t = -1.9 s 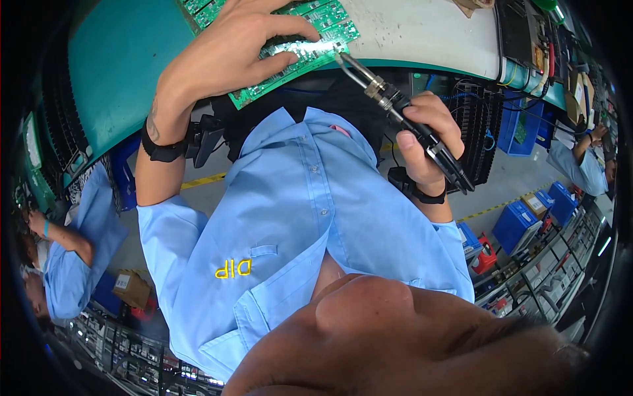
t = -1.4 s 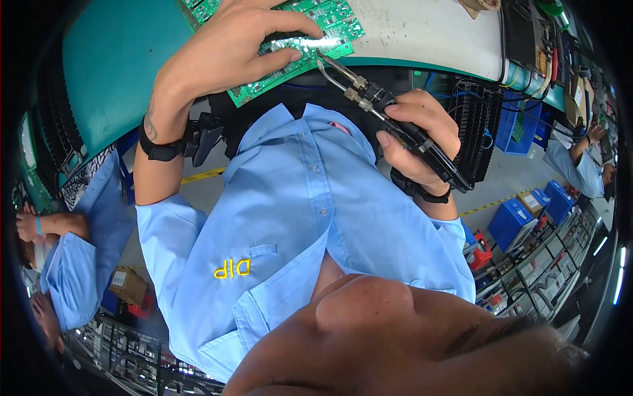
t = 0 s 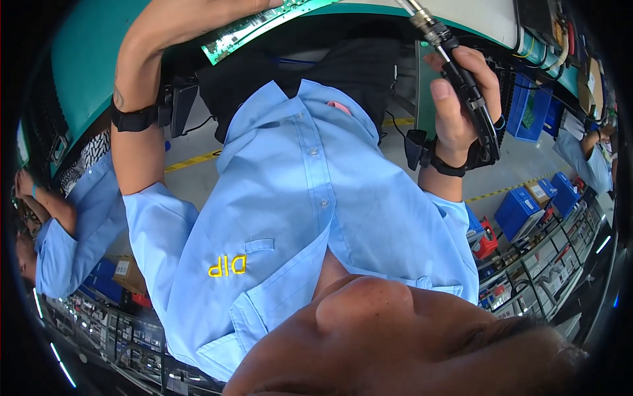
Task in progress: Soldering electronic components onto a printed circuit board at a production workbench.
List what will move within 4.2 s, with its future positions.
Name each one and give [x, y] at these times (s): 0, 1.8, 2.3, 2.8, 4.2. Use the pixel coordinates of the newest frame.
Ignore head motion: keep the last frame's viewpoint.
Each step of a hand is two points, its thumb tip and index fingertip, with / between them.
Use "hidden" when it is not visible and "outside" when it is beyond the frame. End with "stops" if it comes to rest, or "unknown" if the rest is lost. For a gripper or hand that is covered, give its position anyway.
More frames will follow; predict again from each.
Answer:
black soldering iron with feed tube: [455, 71] [406, 71] [409, 71] [411, 72] [489, 40]
right hand: [434, 82]/[459, 51] [389, 93]/[397, 54] unknown

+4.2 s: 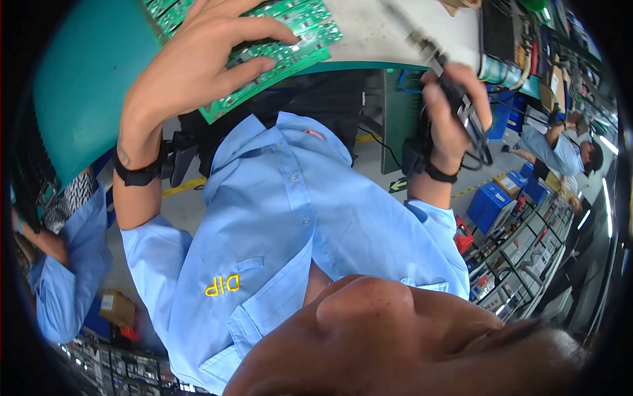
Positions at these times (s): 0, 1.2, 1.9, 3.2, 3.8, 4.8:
black soldering iron with feed tube: [450, 87] [370, 121] hidden [380, 116] [381, 115] [445, 86]
right hand: [426, 88]/[446, 64] [358, 143]/[364, 113] unknown

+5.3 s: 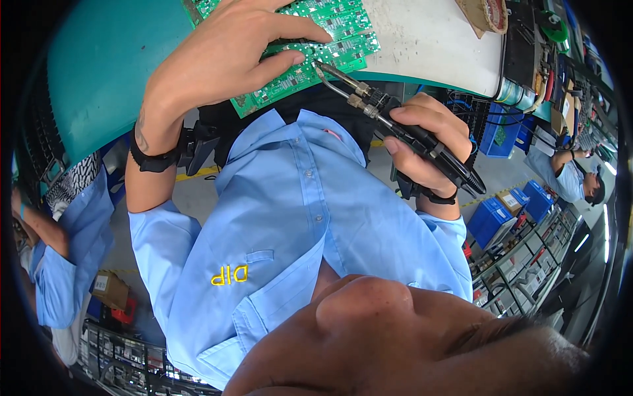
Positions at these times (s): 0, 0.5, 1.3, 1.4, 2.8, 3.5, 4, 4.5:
black soldering iron with feed tube: [401, 122] [408, 121] [435, 113] [413, 116] [394, 115] [406, 119] [400, 116] [476, 90]
right hand: [386, 144]/[395, 111] [392, 141]/[403, 108] [425, 123]/[445, 101] [402, 131]/[418, 106] [379, 131]/[387, 103] [387, 136]/[398, 108] [383, 132]/[393, 103] [456, 90]/[480, 71]

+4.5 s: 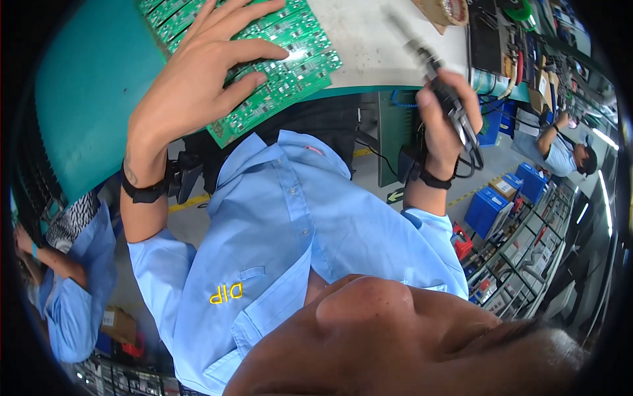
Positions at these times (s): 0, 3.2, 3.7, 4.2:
black soldering iron with feed tube: [443, 89] [362, 118] [362, 121] [450, 91]
left hand: [261, 94]/[276, 81] [259, 72]/[283, 51] unknown
right hand: [423, 92]/[444, 70] [351, 135]/[353, 107] [350, 138]/[353, 110] [429, 94]/[451, 73]

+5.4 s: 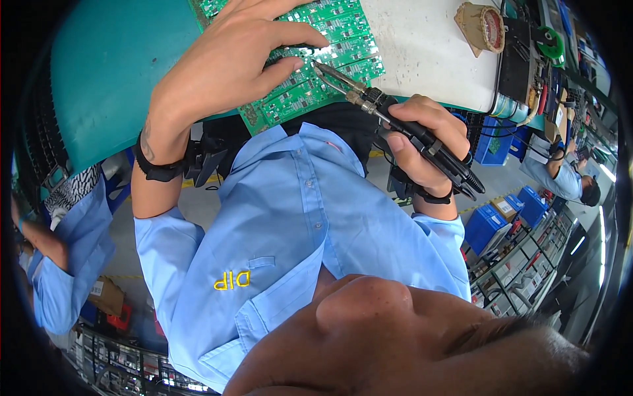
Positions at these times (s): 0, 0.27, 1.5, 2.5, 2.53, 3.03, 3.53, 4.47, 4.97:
green circuit board panel: hidden [297, 51] [293, 37] [302, 34] [300, 38] [295, 43] stops
black soldering iron with feed tube: [400, 121] [412, 123] [415, 133] [429, 111] [425, 116] [393, 129] stops
right hand: [385, 138]/[393, 105] [404, 138]/[410, 107] [399, 151]/[412, 121] [412, 117]/[430, 97] [408, 124]/[426, 103] [380, 144]/[389, 118] [378, 141]/[385, 113] stops

